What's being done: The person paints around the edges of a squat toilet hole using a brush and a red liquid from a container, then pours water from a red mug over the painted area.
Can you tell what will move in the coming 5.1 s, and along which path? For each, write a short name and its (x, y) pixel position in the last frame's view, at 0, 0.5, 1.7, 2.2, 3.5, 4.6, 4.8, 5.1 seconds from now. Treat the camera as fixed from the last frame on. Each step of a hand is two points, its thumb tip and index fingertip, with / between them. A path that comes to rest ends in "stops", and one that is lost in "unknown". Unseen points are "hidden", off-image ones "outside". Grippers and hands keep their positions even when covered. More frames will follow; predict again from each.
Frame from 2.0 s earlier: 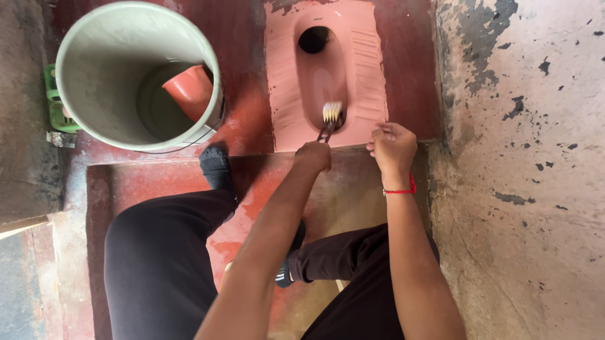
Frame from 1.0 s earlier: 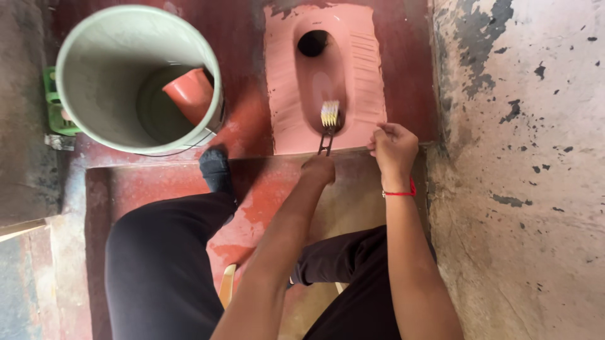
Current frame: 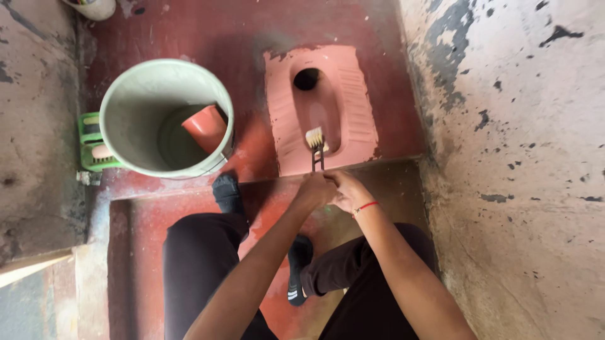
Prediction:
toilet brush with dark handle: (318, 157) (360, 125) (369, 111) (358, 105) (360, 88) (369, 110) (377, 118) (368, 119)
left hand: (339, 194)/(329, 190) (302, 149)/(299, 139) (327, 159)/(330, 150) (331, 158)/(334, 151) (330, 152)/(334, 137) (322, 150)/(327, 141) (317, 152)/(326, 146) (316, 150)/(327, 142)
right hand: (325, 172)/(316, 176) (367, 166)/(365, 164) (369, 159)/(373, 138) (374, 155)/(371, 134) (370, 144)/(368, 123) (381, 161)/(379, 141) (385, 168)/(381, 145) (384, 171)/(378, 148)

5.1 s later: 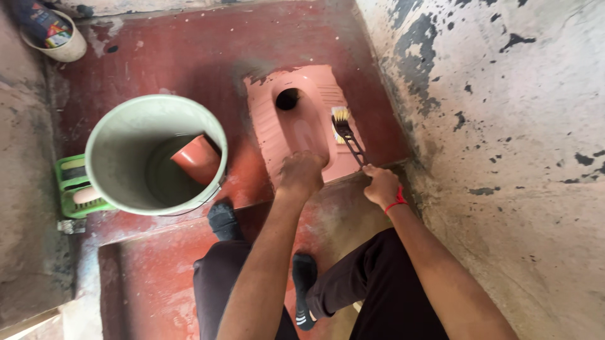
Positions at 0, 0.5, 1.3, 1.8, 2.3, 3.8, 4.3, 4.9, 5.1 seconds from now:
toilet brush with dark handle: (351, 142) (359, 136) (354, 135) (354, 130) (339, 140) (285, 145) (298, 148) (306, 172) (310, 185)
left hand: (312, 174)/(320, 166) (314, 173)/(320, 165) (314, 175)/(327, 159) (314, 179)/(317, 166) (308, 180)/(307, 171) (294, 182)/(285, 171) (290, 177)/(287, 170) stops
right hand: (373, 186)/(364, 166) (367, 183)/(359, 166) (368, 181)/(360, 161) (365, 175)/(360, 159) (360, 180)/(354, 163) (310, 196)/(313, 194) (312, 184)/(306, 172) (327, 221)/(320, 202) (326, 232)/(320, 214)

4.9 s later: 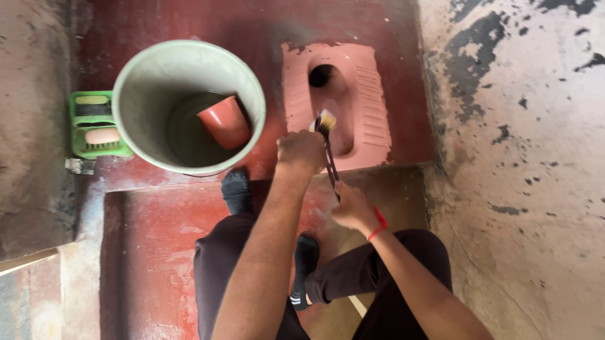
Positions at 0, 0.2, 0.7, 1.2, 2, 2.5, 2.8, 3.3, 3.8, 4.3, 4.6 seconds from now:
toilet brush with dark handle: (329, 154) (331, 169) (334, 161) (364, 162) (380, 113) (378, 113) (377, 113) (373, 101) (379, 98) (385, 100) (373, 94)
left hand: (318, 154)/(314, 147) (319, 155)/(315, 150) (321, 156)/(319, 151) (335, 165)/(333, 155) (344, 167)/(345, 161) (350, 160)/(354, 152) (349, 146)/(357, 137) (357, 130)/(355, 120) (354, 134)/(358, 124) stops
right hand: (341, 209)/(336, 188) (338, 219)/(335, 200) (344, 202)/(337, 196) (378, 212)/(377, 188) (385, 160)/(384, 153) (381, 158)/(381, 156) (379, 155)/(381, 150) (378, 148)/(380, 147) (378, 146)/(381, 136) (377, 149)/(380, 135) (377, 151)/(376, 135)

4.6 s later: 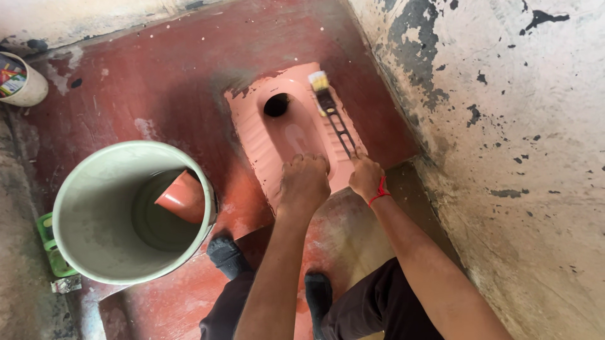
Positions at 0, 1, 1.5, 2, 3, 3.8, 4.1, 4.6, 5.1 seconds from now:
toilet brush with dark handle: (335, 115) (331, 123) (341, 139) (355, 146) (346, 143) (350, 148) (344, 153) (353, 156) (362, 165)
left hand: (318, 174)/(320, 169) (316, 177)/(320, 172) (312, 186)/(314, 182) (324, 210)/(321, 193) (319, 203)/(321, 189) stops
right hand: (359, 171)/(353, 153) (358, 169)/(357, 157) (368, 178)/(368, 166) (375, 184)/(375, 171) (371, 184)/(373, 178) (383, 193)/(378, 182) (382, 197)/(377, 185) (385, 197)/(381, 188) (391, 204)/(389, 194)

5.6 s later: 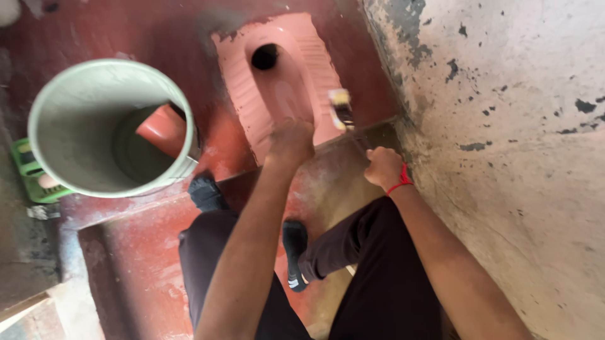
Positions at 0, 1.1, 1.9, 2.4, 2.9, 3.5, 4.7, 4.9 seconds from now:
toilet brush with dark handle: (351, 127) (326, 77) (323, 73) (325, 75) (342, 82) (286, 90) (312, 57) (323, 64)
left hand: (302, 143)/(304, 136) (294, 129)/(297, 122) (297, 129)/(298, 117) (294, 130)/(297, 121) (293, 137)/(298, 124) (273, 145)/(270, 136) (291, 148)/(286, 132) (290, 146)/(287, 134)
right hand: (372, 165)/(369, 156) (350, 126)/(350, 118) (346, 121)/(348, 118) (347, 123)/(348, 112) (348, 126)/(352, 121) (307, 135)/(310, 126) (330, 97)/(334, 88) (340, 104)/(345, 102)

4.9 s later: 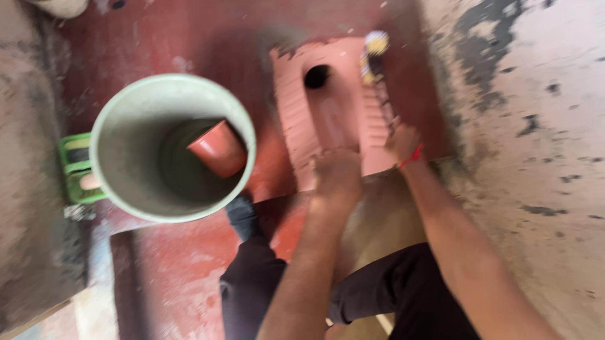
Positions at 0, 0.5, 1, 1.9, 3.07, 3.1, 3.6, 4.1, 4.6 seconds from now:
toilet brush with dark handle: (381, 85) (397, 127) (405, 153) (324, 130) (339, 135) (339, 136) (338, 126) (342, 130) (395, 139)
red plastic mug: (218, 148) (218, 148) (218, 148) (233, 146) (198, 106) (202, 100) (242, 57) (260, 63) (332, 60)
left hand: (354, 178)/(350, 164) (340, 177)/(340, 165) (328, 183)/(329, 174) (214, 137)/(209, 131) (228, 124)/(195, 117) (232, 121)/(200, 111) (277, 79)/(268, 61) (286, 85)/(283, 74) (361, 80)/(357, 62)
right hand: (393, 129)/(397, 127) (405, 176)/(413, 163) (421, 194)/(423, 190) (349, 174)/(342, 161) (352, 165)/(348, 167) (351, 166)/(348, 168) (360, 161)/(352, 162) (367, 161)/(358, 162) (418, 162)/(414, 163)

